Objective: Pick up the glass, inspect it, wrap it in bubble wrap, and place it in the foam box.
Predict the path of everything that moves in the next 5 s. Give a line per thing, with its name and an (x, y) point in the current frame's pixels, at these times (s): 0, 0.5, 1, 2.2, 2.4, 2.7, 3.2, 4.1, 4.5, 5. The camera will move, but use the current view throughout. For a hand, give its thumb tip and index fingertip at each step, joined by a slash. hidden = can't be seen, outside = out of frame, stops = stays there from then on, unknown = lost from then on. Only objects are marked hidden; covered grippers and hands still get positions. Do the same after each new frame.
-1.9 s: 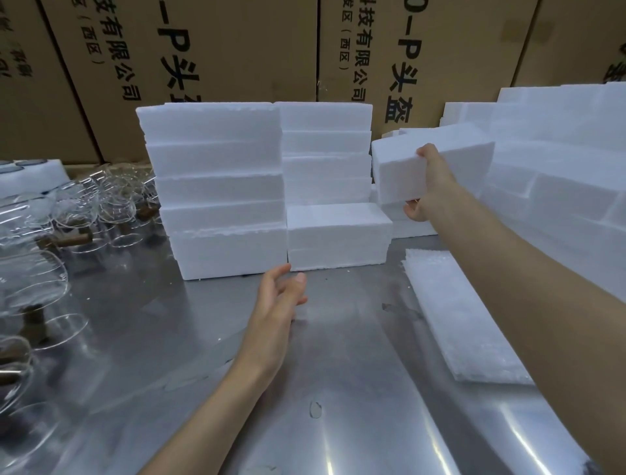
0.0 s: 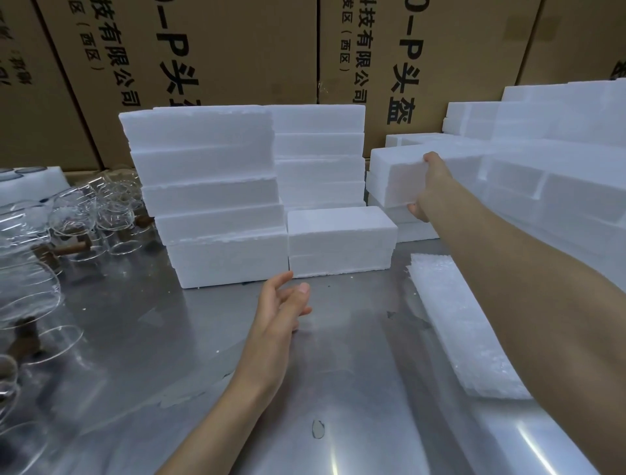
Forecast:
glass cup with wooden handle: hidden hidden hidden outside outside (3, 377) (41, 302) (277, 318) (264, 320) (265, 328)
left hand: (305, 287)/(303, 267) (306, 289)/(304, 269) (303, 288)/(303, 268) (10, 371)/outside outside (31, 380)/outside (106, 306)/(54, 247) (299, 350)/(272, 277) (302, 321)/(270, 290) (252, 281)/(264, 292)

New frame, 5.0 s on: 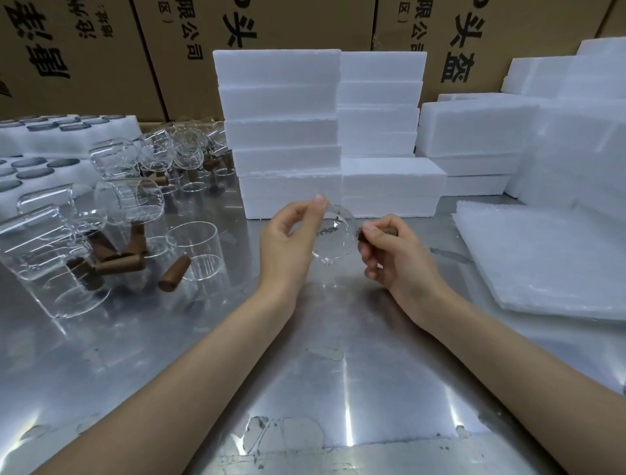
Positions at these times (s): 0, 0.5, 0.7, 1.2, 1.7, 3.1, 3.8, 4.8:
glass cup with wooden handle: (332, 233) (357, 221) (353, 218) (325, 231) (353, 240) (344, 245) (364, 232) (350, 241)
left hand: (322, 194)/(331, 206) (357, 222)/(349, 181) (373, 234)/(352, 182) (365, 224)/(327, 207) (339, 197)/(352, 206) (363, 212)/(354, 215) (364, 243)/(367, 195) (338, 206)/(345, 184)
right hand: (359, 226)/(371, 235) (387, 214)/(395, 225) (385, 213)/(391, 225) (361, 222)/(372, 236) (383, 205)/(380, 232) (370, 221)/(372, 272) (372, 238)/(381, 267) (379, 210)/(378, 253)

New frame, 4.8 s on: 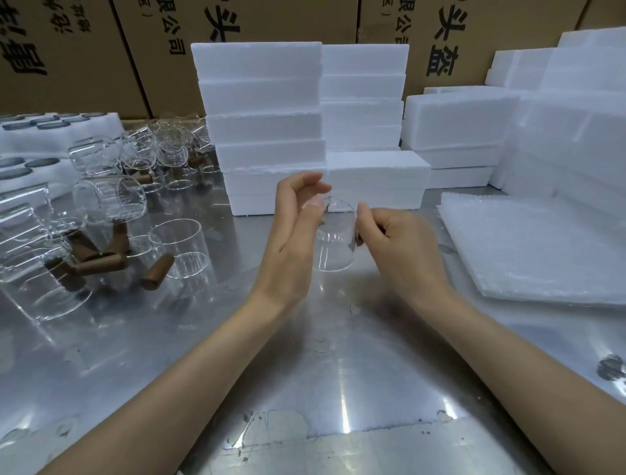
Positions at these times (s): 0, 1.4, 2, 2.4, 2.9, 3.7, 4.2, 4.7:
glass cup with wooden handle: (334, 234) (320, 202) (348, 198) (364, 196) (347, 204) (351, 203) (351, 199) (328, 207)
left hand: (319, 199)/(327, 177) (342, 226)/(311, 197) (364, 243)/(323, 191) (359, 237)/(306, 161) (351, 227)/(322, 167) (350, 227)/(315, 147) (356, 237)/(317, 171) (337, 228)/(312, 193)
right hand: (362, 202)/(362, 246) (372, 181)/(397, 180) (318, 217)/(359, 203) (351, 205)/(353, 211) (349, 218)/(334, 220) (333, 210)/(352, 205) (357, 211)/(338, 207) (360, 200)/(344, 193)

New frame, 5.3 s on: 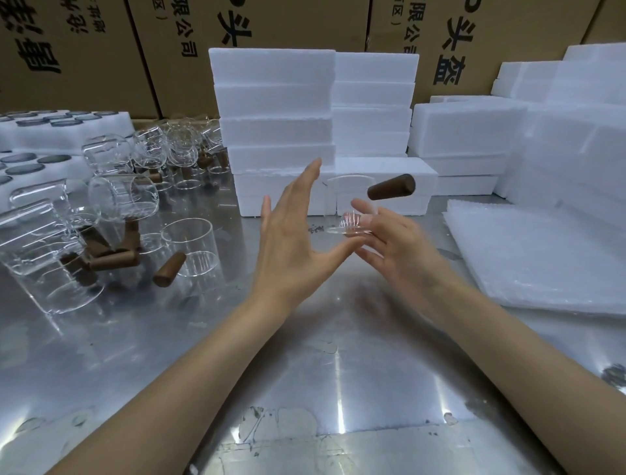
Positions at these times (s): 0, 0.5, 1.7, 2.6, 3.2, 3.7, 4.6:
glass cup with wooden handle: (348, 204) (337, 209) (344, 245) stops
bubble wrap sheet: (538, 255) (538, 255) (538, 255) (550, 253) (433, 216) (371, 207) (300, 190)
left hand: (368, 232)/(321, 160) (336, 191)/(347, 207) (344, 228)/(310, 199) (326, 210)/(311, 202) (398, 284)/(366, 190) (346, 208)/(357, 211) (253, 158)/(266, 189)
right hand: (356, 222)/(347, 201) (356, 226)/(341, 210) (435, 196)/(436, 186) (481, 201)/(485, 211) (463, 149)/(459, 150) (434, 155)/(424, 163) (369, 198)/(390, 183)

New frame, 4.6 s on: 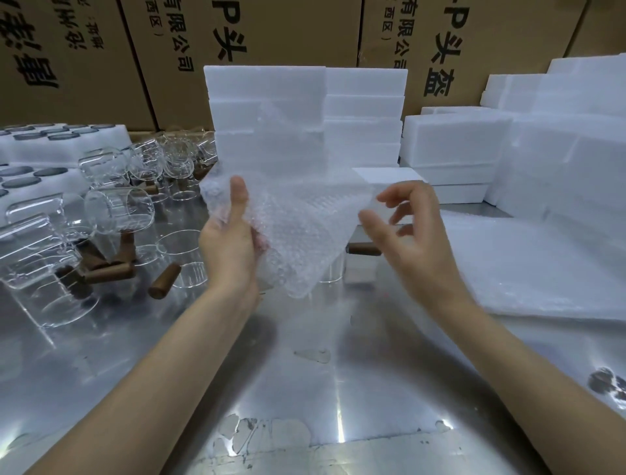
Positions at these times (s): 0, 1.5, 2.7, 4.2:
glass cup with wooden handle: (327, 257) (333, 254) (331, 242) (327, 253)
bubble wrap sheet: (289, 206) (308, 219) (327, 232) (360, 255)
left hand: (246, 172)/(260, 201) (269, 184)/(269, 184) (305, 199)/(310, 217) (348, 212)/(356, 175)
right hand: (359, 211)/(380, 195) (368, 231)/(369, 250) (368, 212)/(371, 219) (354, 237)/(341, 245)

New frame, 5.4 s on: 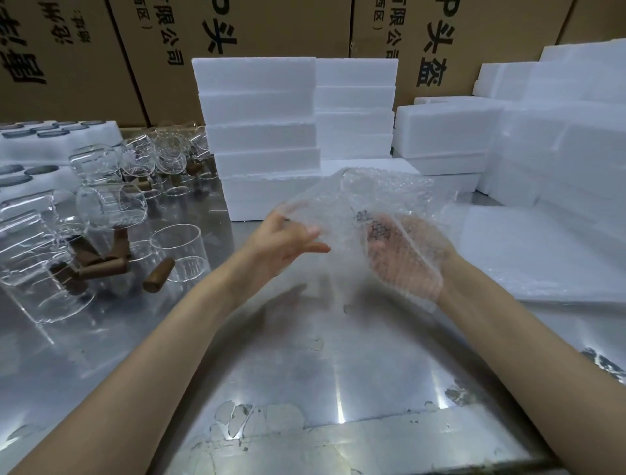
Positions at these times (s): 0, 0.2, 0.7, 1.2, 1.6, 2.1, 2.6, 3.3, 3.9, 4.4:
glass cup with wooden handle: (331, 223) (321, 233) (318, 239) (280, 216) (316, 249) (329, 264) (334, 270) (327, 266) (315, 266) (323, 265)
bubble wrap sheet: (367, 225) (363, 233) (360, 244) (318, 183) (351, 210) (329, 219) (320, 231) (309, 233) (310, 243) (324, 258)
left hand: (317, 231)/(320, 218) (331, 267)/(317, 213) (341, 265)/(324, 223) (304, 206)/(298, 216) (339, 266)/(337, 239) (357, 292)/(345, 251) (359, 245)/(347, 222) (328, 226)/(332, 225) (291, 193)/(309, 224) (343, 247)/(324, 264)
right hand: (377, 216)/(366, 219) (371, 230)/(372, 241) (353, 243)/(336, 249) (389, 170)/(412, 151) (372, 198)/(384, 203) (361, 207)/(356, 178) (341, 232)/(333, 203) (331, 230)/(324, 225) (310, 264)/(337, 277) (316, 264)/(314, 220)

